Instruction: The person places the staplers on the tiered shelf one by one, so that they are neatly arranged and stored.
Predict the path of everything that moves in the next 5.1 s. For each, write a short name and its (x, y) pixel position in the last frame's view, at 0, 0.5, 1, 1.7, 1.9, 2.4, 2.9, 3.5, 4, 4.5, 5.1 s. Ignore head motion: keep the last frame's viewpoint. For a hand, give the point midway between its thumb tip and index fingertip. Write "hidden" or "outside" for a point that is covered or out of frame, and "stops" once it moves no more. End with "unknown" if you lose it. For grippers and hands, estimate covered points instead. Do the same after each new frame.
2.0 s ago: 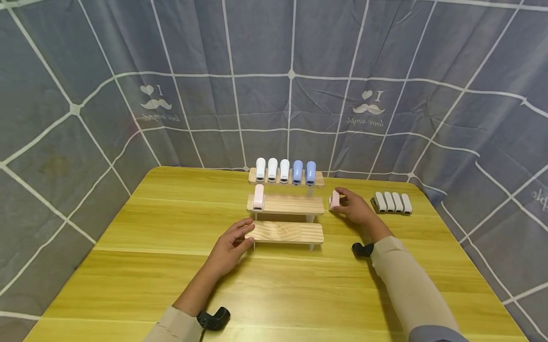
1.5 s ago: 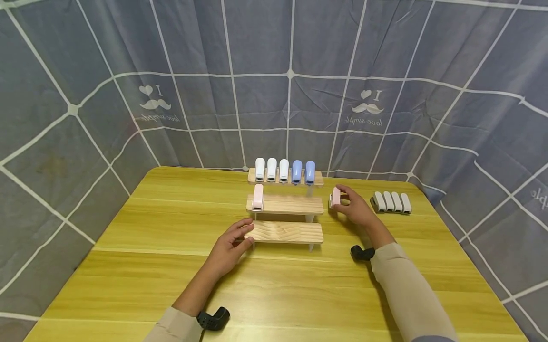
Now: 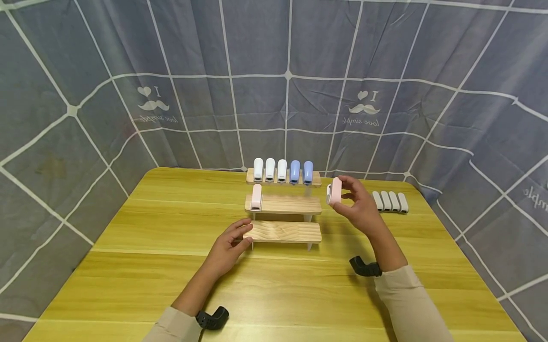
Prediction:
pink mini stapler: (335, 192) (317, 195) (297, 198) (276, 199) (273, 198) (269, 197) stops
right hand: (332, 190) (314, 193) (293, 197) (270, 199) (266, 198) (263, 196) (263, 197) (264, 196) (264, 195) (265, 196) (274, 200)

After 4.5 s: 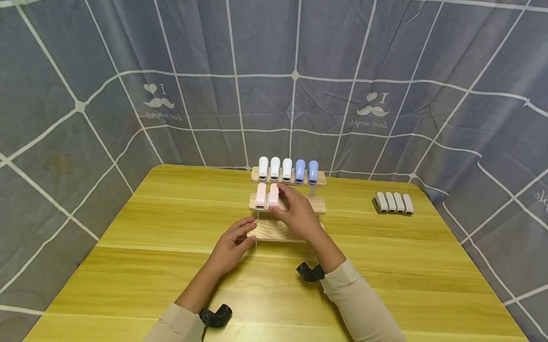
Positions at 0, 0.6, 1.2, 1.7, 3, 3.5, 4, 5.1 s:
right hand: (270, 195) (279, 200) (318, 205) (371, 204) (403, 205) stops

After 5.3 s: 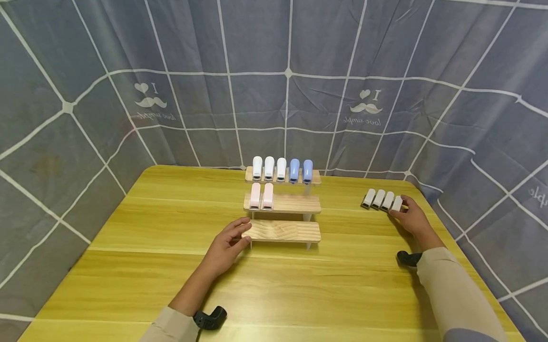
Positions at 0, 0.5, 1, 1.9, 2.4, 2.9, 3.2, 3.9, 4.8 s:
white mini stapler: (396, 204) (396, 205) (398, 206) (379, 193) (356, 192) (333, 195) (317, 198) (288, 200) (281, 199)
right hand: (395, 203) (394, 203) (395, 203) (376, 191) (353, 191) (329, 194) (313, 198) (283, 201) (277, 200)

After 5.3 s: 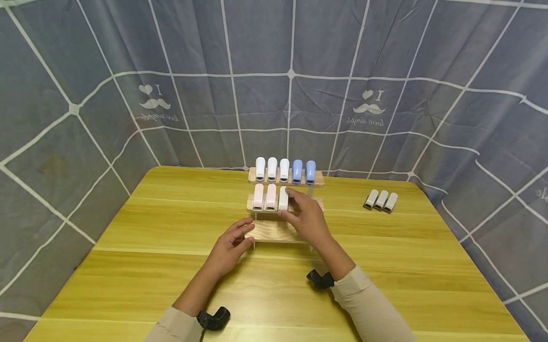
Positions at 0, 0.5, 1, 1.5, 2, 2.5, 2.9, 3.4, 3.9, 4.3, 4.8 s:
right hand: (279, 201) (280, 200) (279, 200) (279, 201) (286, 199) (324, 191) (356, 192) (383, 193) (390, 197) stops

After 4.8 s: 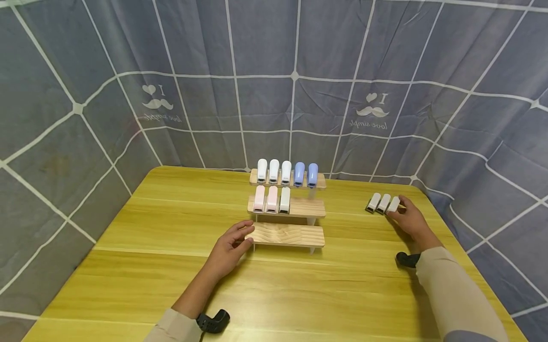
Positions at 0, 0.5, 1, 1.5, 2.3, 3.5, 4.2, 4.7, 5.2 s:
white mini stapler: (393, 205) (393, 205) (395, 203) (388, 202) (373, 200) (330, 201) (303, 205) (299, 204) (297, 202)
right hand: (393, 203) (392, 203) (394, 200) (387, 200) (371, 198) (327, 199) (299, 204) (294, 202) (294, 203)

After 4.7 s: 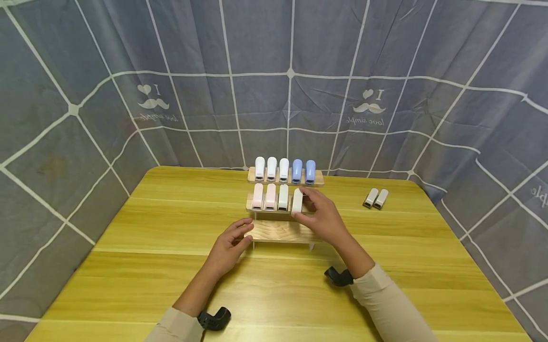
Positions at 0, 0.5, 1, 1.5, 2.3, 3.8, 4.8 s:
right hand: (293, 200) (292, 201) (293, 200) (293, 200) (293, 200) (363, 192) (381, 195)

